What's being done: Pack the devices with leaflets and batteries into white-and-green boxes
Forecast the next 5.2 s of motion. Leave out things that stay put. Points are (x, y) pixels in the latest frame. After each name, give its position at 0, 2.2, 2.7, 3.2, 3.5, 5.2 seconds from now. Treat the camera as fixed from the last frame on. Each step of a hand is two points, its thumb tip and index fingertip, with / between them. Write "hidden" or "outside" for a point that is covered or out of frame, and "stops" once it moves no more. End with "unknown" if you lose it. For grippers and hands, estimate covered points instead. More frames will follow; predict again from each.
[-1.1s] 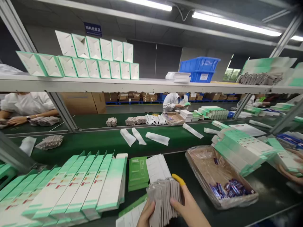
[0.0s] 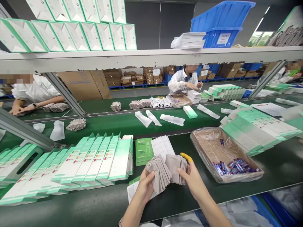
stack of grey pouches: (167, 172) (182, 141) stops
green and white leaflet pair: (135, 190) (146, 180) (153, 179) (163, 178) (163, 176) (158, 170)
right hand: (178, 166)/(183, 152) (156, 190)/(155, 181) unknown

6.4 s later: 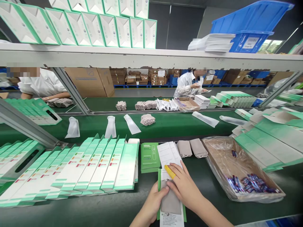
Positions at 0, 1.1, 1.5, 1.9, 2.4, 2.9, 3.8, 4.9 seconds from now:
green and white leaflet pair: (171, 203) hidden hidden (180, 217) (174, 220) (155, 197) (161, 187) (166, 195)
grey pouch: (171, 199) hidden hidden (177, 224) (170, 224) (155, 197) hidden hidden
device in white sleeve: (132, 124) (140, 124) (152, 138) (169, 188) (166, 188) (167, 210) (163, 180) (170, 202)
white-and-green box: hidden (17, 183) (17, 183) (17, 183) (17, 183) (17, 183) (17, 183) (52, 148)
left hand: (170, 186)/(169, 180) (151, 142)/(158, 140) unknown
right hand: (170, 181)/(164, 169) (132, 111)/(135, 110) (154, 113)/(158, 118) (164, 152)/(168, 154) (165, 179)/(160, 166) (167, 176)/(165, 162) (159, 183)/(161, 168) (168, 181)/(168, 172)

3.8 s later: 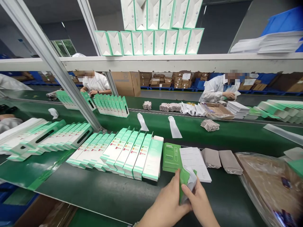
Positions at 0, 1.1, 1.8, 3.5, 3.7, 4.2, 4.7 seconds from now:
green and white leaflet pair: (186, 186) (189, 196) (200, 202) (198, 171) (190, 181) (188, 192) hidden
device in white sleeve: (191, 178) (197, 203) (216, 211) (209, 173) (196, 176) (194, 190) (196, 192)
white-and-green box: (82, 149) (100, 130) (176, 198) (189, 202) (187, 203) (185, 196) (185, 199)
left hand: (190, 206)/(179, 169) (96, 136)/(91, 133) (179, 199)/(186, 178) (195, 222)/(194, 178) (201, 215)/(194, 179) (200, 210)/(192, 183) (197, 211)/(195, 189)
right hand: (184, 181)/(185, 169) (194, 182)/(191, 175) (208, 194)/(199, 178) (198, 172)/(191, 160) (191, 189)/(187, 165) (199, 200)/(193, 191) (199, 218)/(188, 207)

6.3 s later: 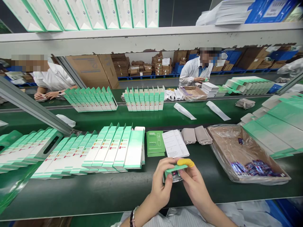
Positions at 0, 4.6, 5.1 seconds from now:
row of white-and-green boxes: (95, 152) (85, 158) (92, 158)
left hand: (170, 176)/(175, 169) (22, 155)/(17, 154) unknown
right hand: (181, 170)/(178, 162) (143, 155)/(144, 148) (139, 156)/(141, 147)

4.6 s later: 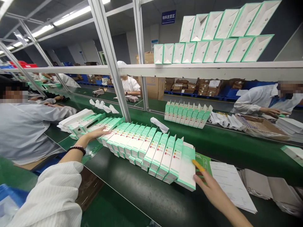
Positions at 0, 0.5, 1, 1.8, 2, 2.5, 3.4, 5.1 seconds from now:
row of white-and-green boxes: (147, 150) (149, 152) (155, 151) stops
white-and-green box: (110, 129) (110, 129) (109, 111) (150, 140) stops
white-and-green box: hidden hidden hidden (109, 145) (107, 144) (116, 124) (136, 135) (136, 135)
white leaflet: (232, 184) (232, 184) (232, 184) (232, 184) (232, 184) (232, 184) (232, 184) outside
right hand: (196, 174)/(194, 166) (193, 173)/(191, 164) (196, 173)/(194, 164) (196, 172)/(196, 163) (196, 172)/(194, 165) (195, 174)/(194, 164) (212, 186)/(205, 179) (250, 218)/(240, 198)

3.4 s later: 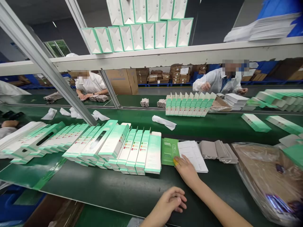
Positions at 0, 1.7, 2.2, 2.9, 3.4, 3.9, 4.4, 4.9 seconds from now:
green leaflet: (170, 151) hidden (182, 189) (180, 176) (185, 176) (183, 171) (189, 164) (196, 177)
white leaflet: (193, 155) (192, 196) (191, 196) (191, 184) (191, 176) (192, 179) (189, 162) (201, 178)
grey pouch: hidden (210, 148) (207, 147) (207, 153) (195, 169) (193, 171) (190, 164) (200, 181)
device in white sleeve: (164, 122) (164, 122) (164, 122) (164, 122) (164, 122) (164, 122) (209, 120) (211, 138)
right hand: (177, 164)/(172, 161) (199, 180)/(193, 168) (206, 152)/(206, 146) (212, 165)/(206, 156) (199, 182)/(190, 175) (196, 167)/(191, 158) (202, 125)/(200, 121) unknown

